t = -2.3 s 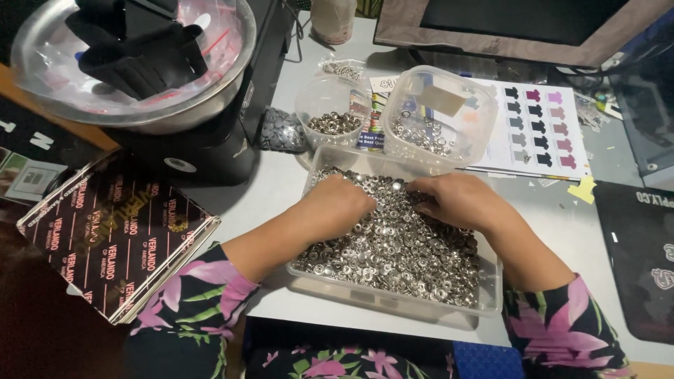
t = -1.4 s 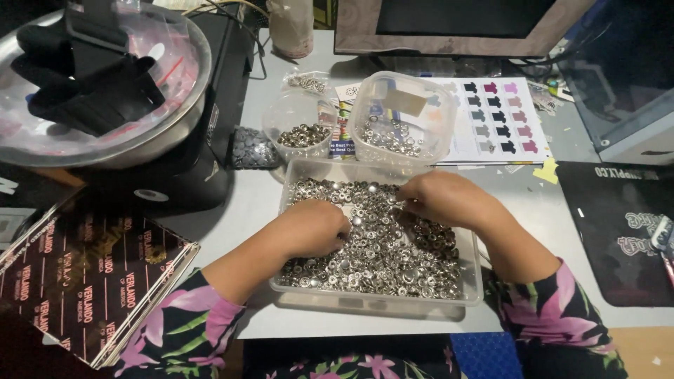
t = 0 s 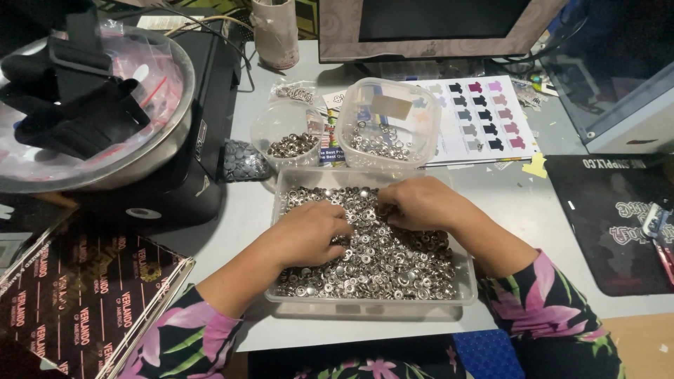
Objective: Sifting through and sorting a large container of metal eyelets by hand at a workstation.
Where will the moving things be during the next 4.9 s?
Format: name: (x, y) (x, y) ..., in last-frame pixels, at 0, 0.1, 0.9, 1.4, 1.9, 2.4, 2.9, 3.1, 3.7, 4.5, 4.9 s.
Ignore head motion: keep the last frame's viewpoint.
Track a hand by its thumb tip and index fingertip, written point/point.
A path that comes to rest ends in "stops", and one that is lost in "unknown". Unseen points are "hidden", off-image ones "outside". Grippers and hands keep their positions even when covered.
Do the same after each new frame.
left hand: (343, 250)/(348, 234) (342, 253)/(357, 231) (344, 251)/(346, 236) (348, 230)/(350, 218) (345, 258)/(347, 241) (341, 251)/(345, 247) (343, 250)/(360, 237) (343, 249)/(350, 241) (343, 252)/(347, 242) stops
right hand: (393, 219)/(382, 211) (391, 213)/(384, 207) (402, 213)/(396, 215) (402, 213)/(394, 213) (423, 137)/(415, 131) (428, 218)/(409, 210) (416, 225)/(408, 231) (431, 219)/(428, 222) (421, 215)/(423, 217) (426, 213)/(421, 211) (405, 211)/(396, 211)

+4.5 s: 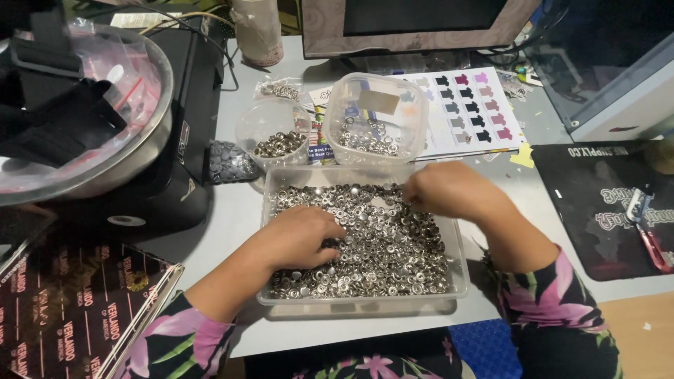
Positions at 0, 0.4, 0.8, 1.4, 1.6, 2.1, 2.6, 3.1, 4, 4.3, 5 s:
right hand: (417, 208)/(412, 206) (396, 206)/(387, 207) (413, 197)/(392, 198) (396, 216)/(389, 219) (397, 220)/(388, 220) (395, 219)/(388, 219) (398, 218)/(383, 218) (399, 224)/(394, 221) (419, 129)/(410, 129) (423, 198)/(407, 185) (413, 228)/(390, 222)

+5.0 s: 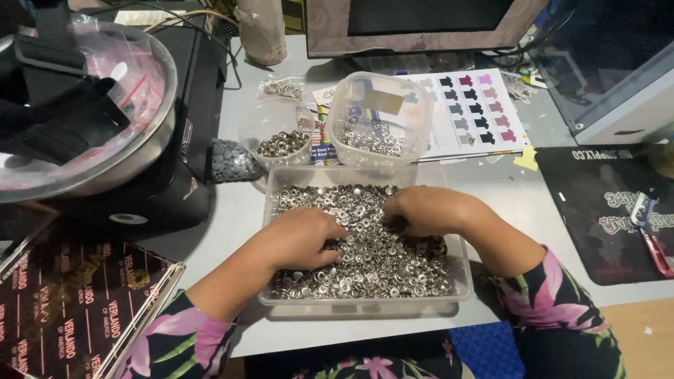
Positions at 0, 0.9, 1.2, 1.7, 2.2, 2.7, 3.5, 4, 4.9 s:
small silver eyelet ring: hidden hidden (389, 234) (406, 217) hidden hidden hidden hidden hidden
left hand: (339, 255)/(341, 240) (339, 255)/(345, 239) (339, 257)/(345, 240) (340, 257)/(344, 239) (339, 256)/(345, 239) (340, 256)/(347, 238) (331, 260)/(340, 254) (341, 243)/(345, 238) (334, 236)/(351, 238)
right hand: (414, 230)/(391, 223) (387, 251)/(383, 251) (391, 237)/(389, 233) (402, 215)/(400, 211) (418, 149)/(409, 150) (405, 215)/(380, 213) (402, 243)/(386, 244) (387, 222)/(376, 214) (385, 220)/(378, 215)

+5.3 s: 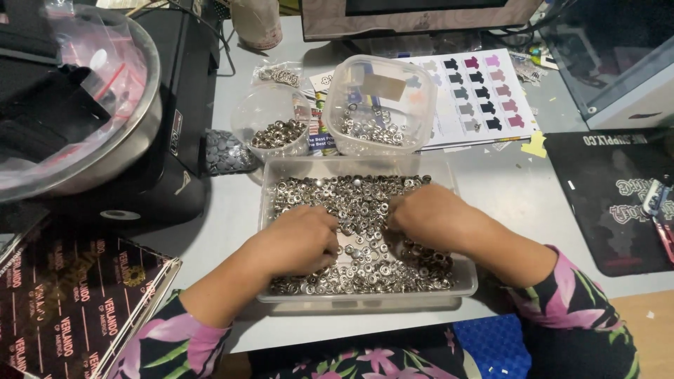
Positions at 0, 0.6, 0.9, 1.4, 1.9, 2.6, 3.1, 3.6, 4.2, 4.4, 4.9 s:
pile of silver metal eyelets: (363, 237) (361, 235) (362, 237) (364, 239) (362, 245) (362, 248) (361, 241) (360, 225) (356, 218) stops
left hand: (329, 260)/(336, 256) (344, 282)/(360, 276) (339, 275)/(346, 263) (346, 274)/(343, 270) (350, 271)/(349, 265) (341, 224)/(350, 217) (342, 295)/(363, 279) (323, 221)/(331, 226) (324, 228)/(338, 205) (328, 231)/(338, 211) (329, 233)/(338, 215)
right hand: (407, 224)/(409, 235) (401, 242)/(397, 256) (406, 242)/(410, 252) (395, 250)/(394, 259) (388, 266)/(385, 266) (412, 196)/(396, 196) (403, 228)/(372, 220) (395, 222)/(387, 227) (393, 205)/(377, 196) (384, 213)/(374, 210) (385, 239)/(392, 244)

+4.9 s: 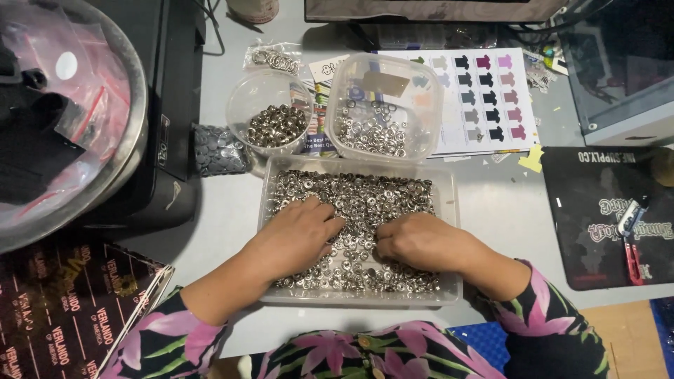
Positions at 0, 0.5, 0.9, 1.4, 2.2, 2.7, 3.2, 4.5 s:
left hand: (326, 247)/(336, 227) (321, 229)/(332, 238) (322, 247)/(343, 239) (315, 233)/(325, 239) (326, 246)/(326, 237) stops
right hand: (381, 253)/(386, 257) (414, 125)/(408, 121) (376, 218)/(368, 215) (393, 247)/(397, 247) (398, 233)/(402, 241) (383, 237)/(387, 247) (391, 246)/(395, 249) (412, 214)/(395, 216)

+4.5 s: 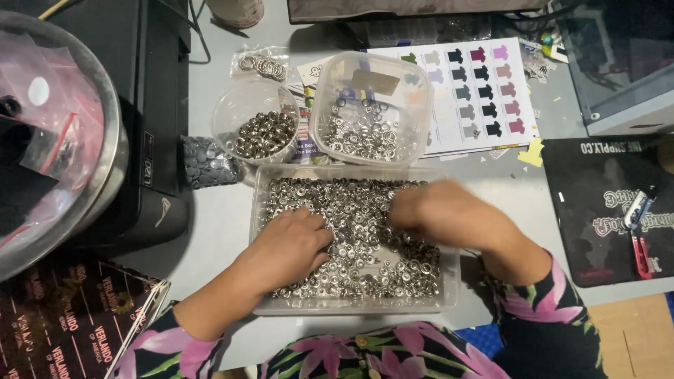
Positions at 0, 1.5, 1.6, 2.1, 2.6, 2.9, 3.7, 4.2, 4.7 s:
left hand: (323, 258)/(323, 244) (321, 235)/(331, 239) (329, 228)/(341, 231) (319, 247)/(319, 252) (318, 230)/(323, 233) (318, 281)/(321, 270) (311, 292)/(316, 274) (312, 281)/(318, 268) (315, 281)/(320, 268)
right hand: (407, 220)/(391, 223) (417, 149)/(410, 147) (407, 180)/(396, 177) (390, 251)/(363, 246) (408, 208)/(404, 217) (386, 258)/(380, 272) (414, 282)/(394, 277) (381, 250)/(382, 252) (384, 274)/(381, 280)

